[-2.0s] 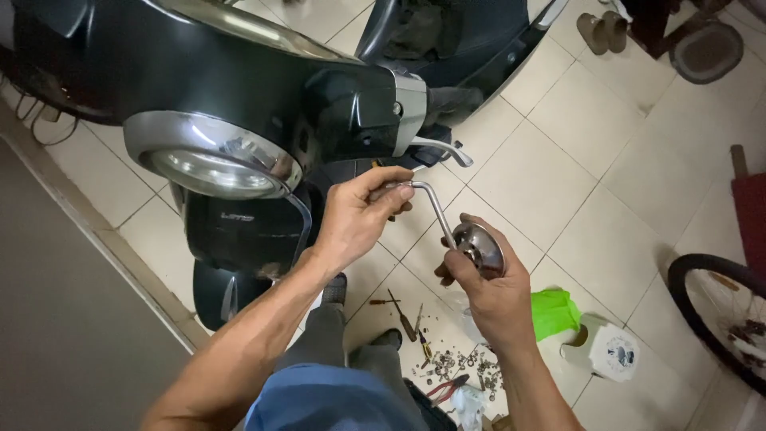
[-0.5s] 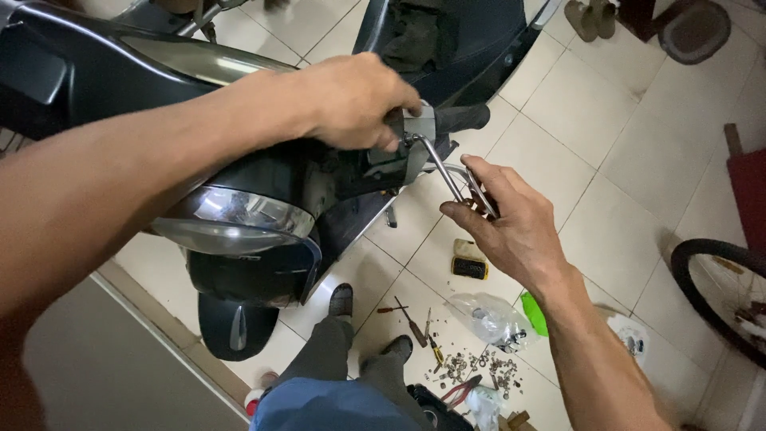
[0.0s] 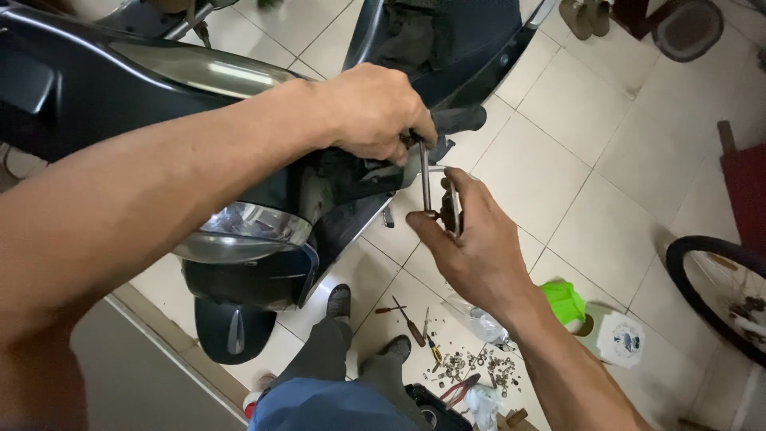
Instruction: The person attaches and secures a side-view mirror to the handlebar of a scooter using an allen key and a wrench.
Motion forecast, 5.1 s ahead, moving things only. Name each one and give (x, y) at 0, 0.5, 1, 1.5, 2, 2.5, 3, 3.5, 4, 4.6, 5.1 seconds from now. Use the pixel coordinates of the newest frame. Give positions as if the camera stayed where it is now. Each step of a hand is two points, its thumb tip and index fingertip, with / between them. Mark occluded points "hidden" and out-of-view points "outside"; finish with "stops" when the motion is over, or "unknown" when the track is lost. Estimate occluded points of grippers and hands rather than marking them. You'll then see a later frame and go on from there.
round chrome side-view mirror with stem: (449, 206) (429, 211) (428, 212) (426, 213) (390, 153) (389, 114) (408, 155) (420, 190) (476, 191) (406, 134) (454, 206)
left hand: (399, 161)/(429, 140) (387, 190)/(367, 213) (409, 198)/(426, 217) (410, 200)/(413, 207) (357, 103)/(360, 124) (377, 100)/(358, 139) (407, 166)/(401, 158) (438, 202)/(411, 152) (469, 247)/(445, 201) (425, 223)/(423, 206) (439, 191)/(455, 187)
right hand: (413, 215)/(446, 172) (386, 254)/(414, 161) (455, 224)/(437, 154) (435, 145)/(402, 140) (416, 140)/(411, 144) (418, 132)/(415, 143) (413, 138)/(397, 124) (400, 130)/(412, 156) (408, 131)/(430, 147) (418, 136)/(429, 143) (403, 148)/(411, 157)

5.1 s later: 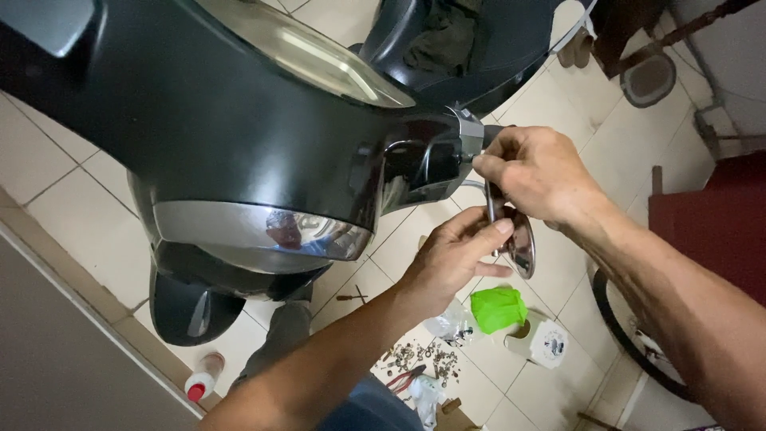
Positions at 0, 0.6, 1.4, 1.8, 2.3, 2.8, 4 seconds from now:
round chrome side-view mirror with stem: (516, 239) (513, 241) (460, 179) (537, 67) (526, 59) (557, 74) (497, 239)
left hand: (505, 223)/(510, 217) (505, 216)/(514, 220) (450, 191)/(450, 151) (495, 217)/(479, 145) (396, 140)/(377, 89) (393, 142)/(376, 95) (391, 156)/(376, 109)
right hand: (477, 171)/(478, 180) (488, 162)/(479, 155) (487, 154)/(483, 164) (481, 139)/(497, 175) (466, 153)/(495, 125) (486, 138)/(485, 135) (488, 165)/(462, 154)

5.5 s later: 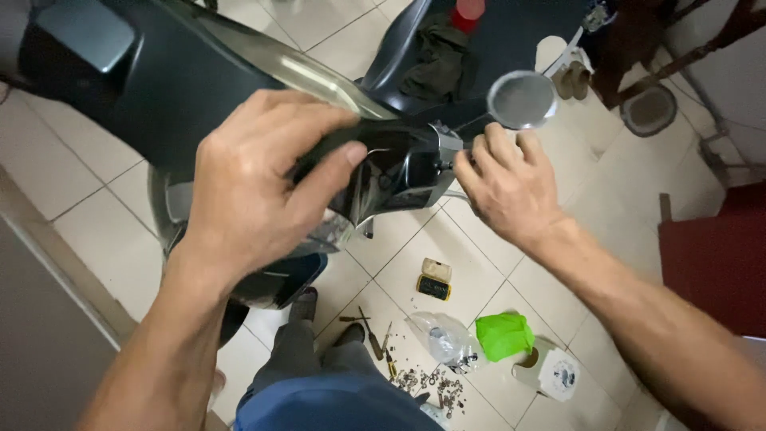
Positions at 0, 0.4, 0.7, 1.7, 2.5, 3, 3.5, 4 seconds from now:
round chrome side-view mirror with stem: (521, 101) (480, 240) (483, 240) (554, 152) (434, 177) (534, 122) (510, 233) (463, 98)
left hand: (359, 145)/(351, 118) (344, 139)/(346, 120) (344, 136)/(353, 123) (348, 140)/(358, 131) (345, 143)/(356, 136) stops
right hand: (472, 151)/(469, 155) (452, 171)/(443, 169) (465, 206)/(455, 180) (479, 172)/(480, 170) (463, 176)/(460, 174) (474, 180)/(494, 157) (486, 193)/(459, 180) (444, 148)/(455, 172)

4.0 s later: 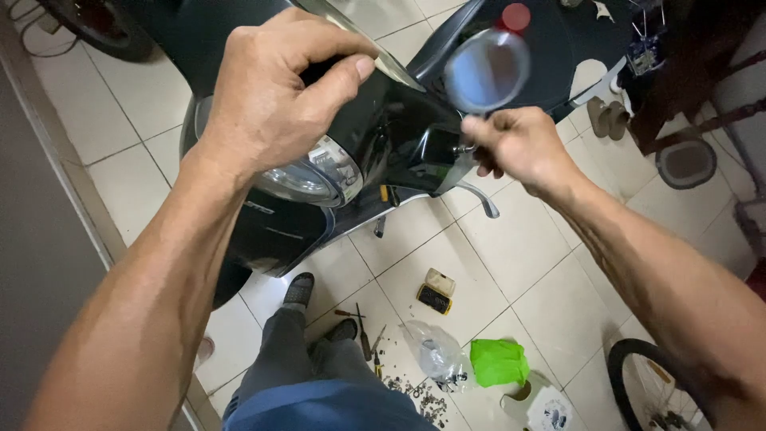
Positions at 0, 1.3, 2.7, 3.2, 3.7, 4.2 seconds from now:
round chrome side-view mirror with stem: (487, 73) (450, 122) (450, 127) (563, 118) (490, 222) (531, 82)
right hand: (462, 122)/(469, 148) (460, 144)/(481, 148) (455, 148)/(458, 144) (480, 167)/(495, 141) (471, 187)/(466, 160) (487, 120)/(493, 155)

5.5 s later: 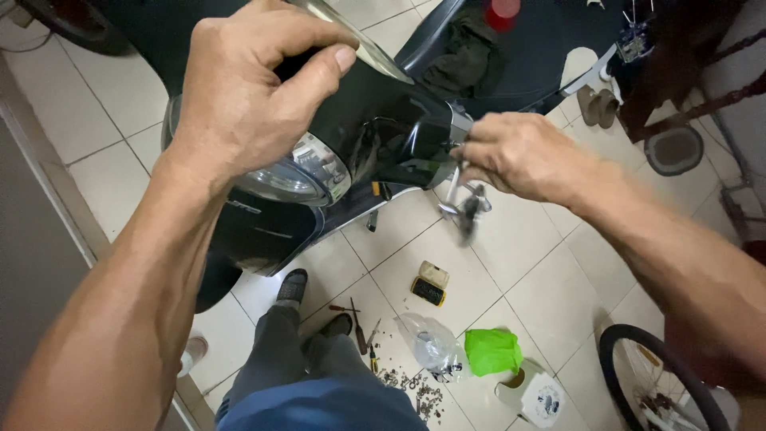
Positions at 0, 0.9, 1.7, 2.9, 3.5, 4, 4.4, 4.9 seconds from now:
round chrome side-view mirror with stem: (468, 213) (473, 216) (459, 159) (540, 137) (542, 147) (546, 156) stops
left hand: (341, 50)/(353, 49) (347, 54)/(356, 55) (358, 65)/(363, 56) (359, 66)/(359, 56) (357, 73)/(355, 56) (435, 161)/(455, 153) (455, 157)/(450, 147) (463, 151)/(471, 142)
right hand: (458, 175)/(458, 159) (485, 164)/(448, 160) (487, 165)/(463, 151) (471, 141)/(458, 141) (498, 167)/(476, 152) (478, 177)/(484, 172) (509, 157)/(498, 157) (509, 155)/(500, 158)

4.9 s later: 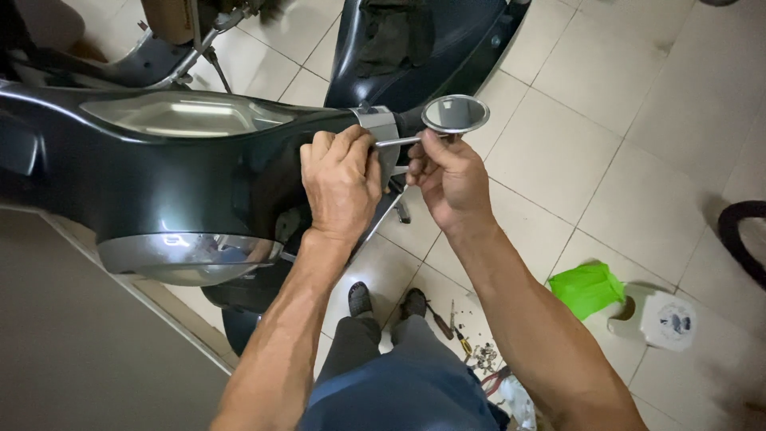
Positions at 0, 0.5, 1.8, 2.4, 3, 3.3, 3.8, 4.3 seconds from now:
round chrome side-view mirror with stem: (454, 116) (457, 108) (455, 100) (453, 95) (455, 101) (455, 91) (459, 105) (462, 141)
left hand: (374, 150)/(374, 141) (377, 157)/(370, 130) (389, 159)/(367, 129) (381, 145)/(374, 140) stops
right hand: (425, 129)/(419, 135) (426, 124)/(420, 129) (426, 124)/(425, 125) (427, 113)/(420, 120) (433, 118)/(437, 107) (432, 108)/(434, 96) (438, 122)/(441, 113) (436, 152)/(440, 138)

